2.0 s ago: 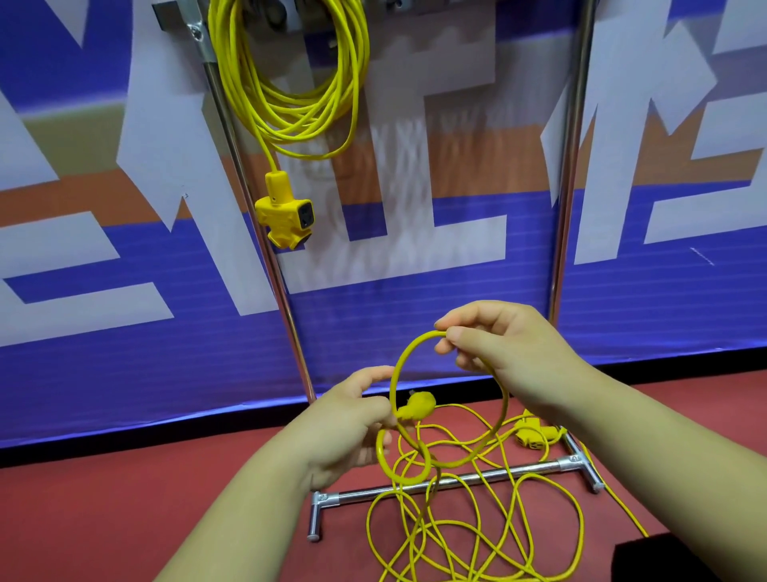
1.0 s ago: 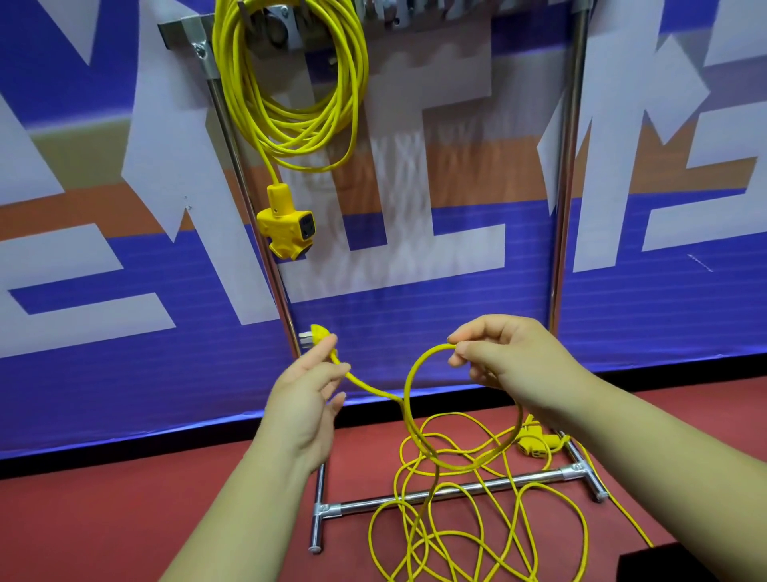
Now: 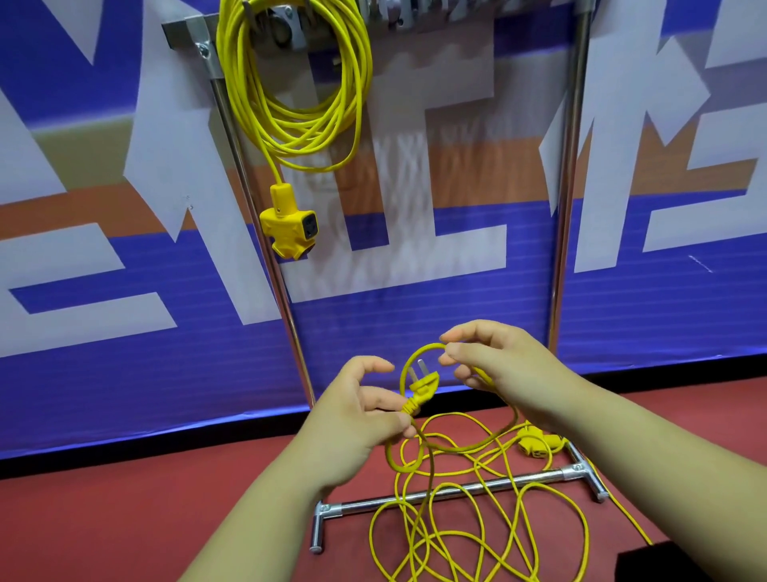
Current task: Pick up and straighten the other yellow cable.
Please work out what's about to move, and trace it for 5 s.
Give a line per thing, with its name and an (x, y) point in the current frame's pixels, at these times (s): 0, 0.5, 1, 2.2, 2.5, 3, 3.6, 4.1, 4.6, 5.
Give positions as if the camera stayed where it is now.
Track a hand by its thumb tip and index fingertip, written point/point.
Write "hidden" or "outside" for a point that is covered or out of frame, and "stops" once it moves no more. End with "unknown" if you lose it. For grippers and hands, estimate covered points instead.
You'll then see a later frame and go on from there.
yellow extension cable with plug: (434, 451) (421, 460) (446, 478) (401, 469) (391, 482) (409, 474) (408, 457) (446, 474) (458, 475) (433, 459)
left hand: (407, 421)/(393, 373) (400, 396)/(406, 409) (338, 347)/(353, 357) (361, 350)/(375, 354) (355, 367)/(363, 344) (407, 410)/(414, 425) (368, 365)/(385, 367) (417, 427)/(396, 369) (353, 360)/(351, 385) (312, 320)/(323, 360)
right hand: (448, 348)/(443, 342) (450, 365)/(438, 356) (453, 420)/(451, 403) (397, 454)/(392, 451) (409, 380)/(406, 383) (430, 337)/(421, 348) (408, 403)/(405, 409) (434, 370)/(425, 382) (513, 321)/(501, 332) (418, 406)/(420, 419)

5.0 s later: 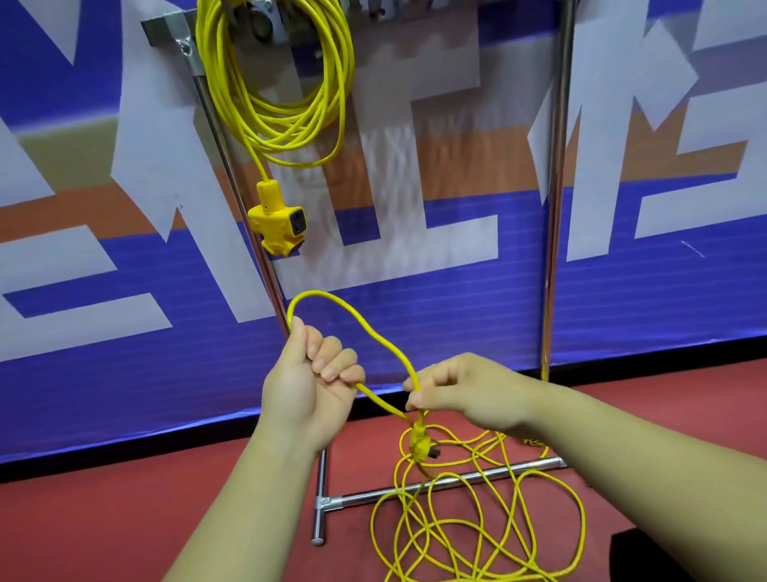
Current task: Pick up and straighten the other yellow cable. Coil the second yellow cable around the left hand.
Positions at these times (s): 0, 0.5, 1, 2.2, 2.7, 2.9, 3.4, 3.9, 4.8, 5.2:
yellow extension cable with plug: (422, 449) (422, 432) (415, 467) (429, 459) (448, 460) (457, 468) (461, 481) (418, 482) (372, 467) (354, 451)
left hand: (300, 315)/(311, 354) (311, 331)/(323, 335) (297, 335)/(322, 346) (338, 352)/(358, 344) (311, 420)/(329, 416) (289, 418)/(296, 425) (313, 397)/(306, 445) (359, 354)/(386, 373) (293, 322)/(302, 376) (197, 325)/(220, 376)
right hand: (407, 398)/(409, 410) (380, 366)/(383, 384) (416, 342)/(418, 354) (436, 325)/(428, 338) (539, 265)/(519, 274) (573, 263)/(554, 272) (535, 286)/(516, 294) (405, 371)/(399, 369) (393, 513)/(386, 472) (391, 494)/(416, 513)

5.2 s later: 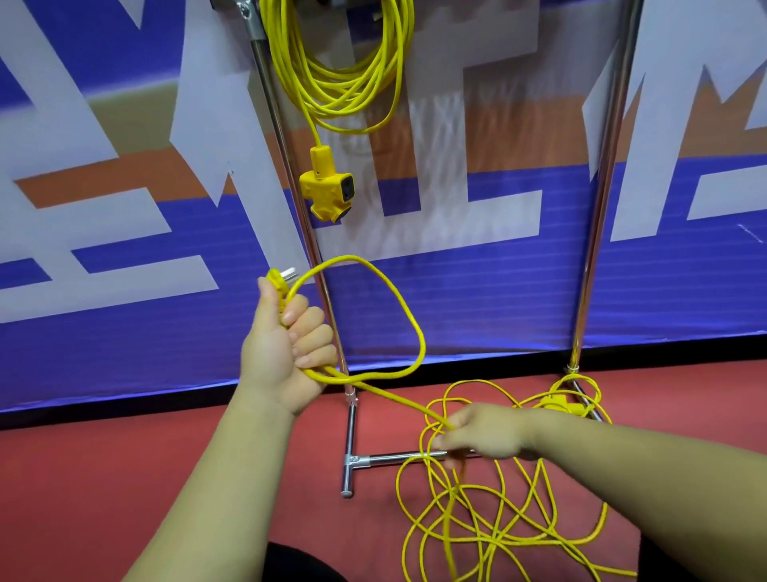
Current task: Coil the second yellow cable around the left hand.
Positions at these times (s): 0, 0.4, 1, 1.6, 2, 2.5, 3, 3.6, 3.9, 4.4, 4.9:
yellow extension cable with plug: (401, 402) (381, 395) (402, 414) (433, 416) (429, 424) (430, 427) (379, 391) (358, 380) (343, 392) (410, 379) (342, 346)
left hand: (265, 276)/(286, 323) (245, 306)/(245, 351) (370, 344)/(372, 368) (427, 339)/(444, 357) (401, 320)/(418, 351) (406, 333)/(407, 357) (324, 292)/(344, 303) (305, 293)/(312, 302) (326, 306)/(330, 320) (422, 352)/(418, 361) (293, 286)/(304, 290)
right hand: (430, 447)/(453, 465) (476, 380)/(502, 387) (450, 348)/(454, 356) (466, 305)/(463, 311) (462, 327)/(460, 329) (449, 337)/(456, 337) (392, 436)/(391, 447) (405, 434)/(421, 454) (443, 350)/(461, 362) (438, 312)/(447, 338) (479, 352)/(499, 386)

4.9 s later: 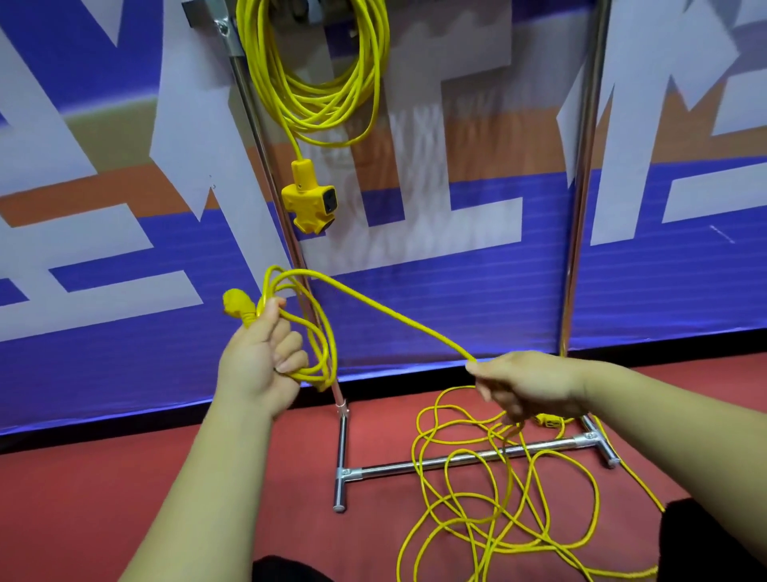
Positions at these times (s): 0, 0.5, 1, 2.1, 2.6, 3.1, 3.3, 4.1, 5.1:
yellow extension cable with plug: (326, 360) (364, 382) (411, 387) (419, 400) (382, 390) (342, 395) (367, 397) (388, 382) (412, 404)
left hand: (275, 301)/(286, 305) (328, 310)/(339, 326) (397, 339)/(403, 364) (381, 312)/(385, 329) (316, 303)/(336, 306) (306, 309)/(321, 314) (383, 341)/(386, 340) (354, 314)/(368, 319) (395, 320)/(392, 352)
right hand: (464, 361)/(484, 394) (464, 348)/(457, 357) (448, 329)/(446, 334) (440, 401)/(437, 403) (408, 436)/(429, 457) (439, 360)/(467, 375) (439, 316)/(438, 338) (498, 435)/(507, 442) (525, 413)/(517, 414)

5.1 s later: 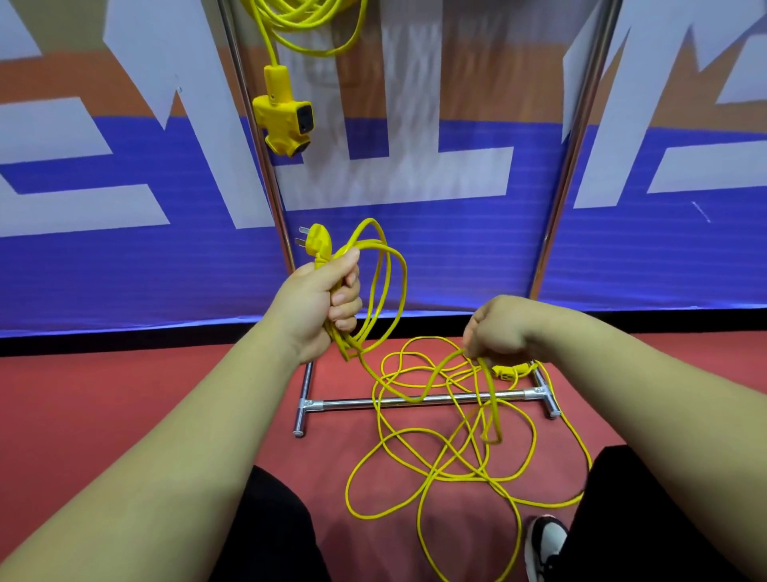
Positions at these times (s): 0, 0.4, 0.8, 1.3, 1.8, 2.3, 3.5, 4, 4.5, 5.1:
yellow extension cable with plug: (366, 336) (381, 340) (411, 335) (414, 336) (425, 335) (418, 346) (421, 344) (418, 346) (403, 299) (397, 321)
left hand: (356, 250)/(349, 280) (377, 265)/(371, 293) (412, 283)/(413, 308) (408, 267)/(422, 284) (405, 273)/(404, 287) (358, 274)/(363, 262) (366, 258)/(377, 251) (398, 274)/(398, 255) (325, 229)/(333, 224) (335, 250)/(347, 248)
right hand: (474, 355)/(467, 357) (464, 286)/(465, 287) (456, 255)/(451, 255) (460, 267)/(446, 250) (433, 290)/(442, 239) (448, 245)/(437, 224) (429, 237)/(419, 252) (425, 230)/(425, 231) (466, 203)/(453, 202) (450, 217)/(433, 224)

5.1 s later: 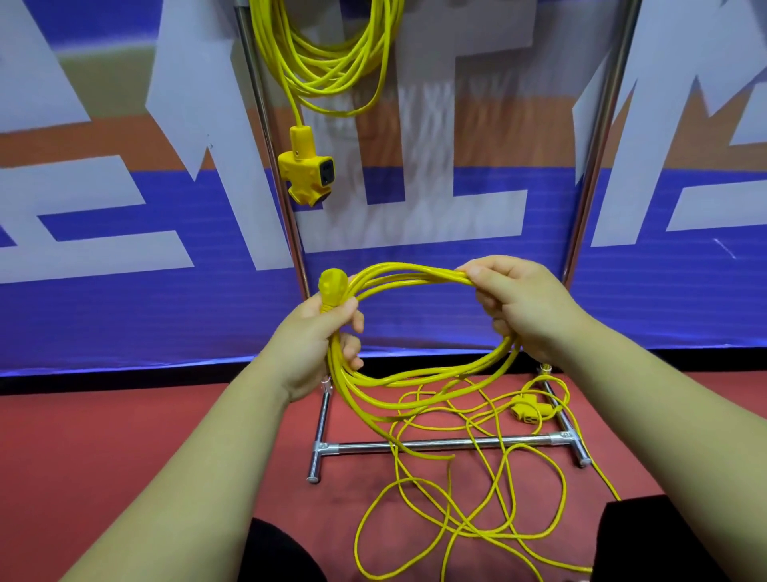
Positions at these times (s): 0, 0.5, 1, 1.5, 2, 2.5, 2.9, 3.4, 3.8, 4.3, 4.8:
yellow extension cable with plug: (419, 372) (427, 381) (444, 385) (347, 375) (332, 365) (321, 378) (341, 429) (387, 448) (401, 412) (426, 394) (370, 363)
left hand: (356, 300)/(368, 297) (371, 298)/(400, 299) (409, 342)/(421, 331) (328, 285)/(321, 293) (282, 272)/(299, 259) unknown
right hand: (471, 266)/(454, 274) (466, 271)/(454, 283) (497, 248)/(483, 261) (390, 383)/(423, 369) (381, 449)/(394, 423) (383, 425)/(418, 435) (431, 386)/(471, 387) (434, 351)/(433, 337) (447, 336)/(438, 330) (445, 289)/(445, 283) (396, 430)/(410, 407)

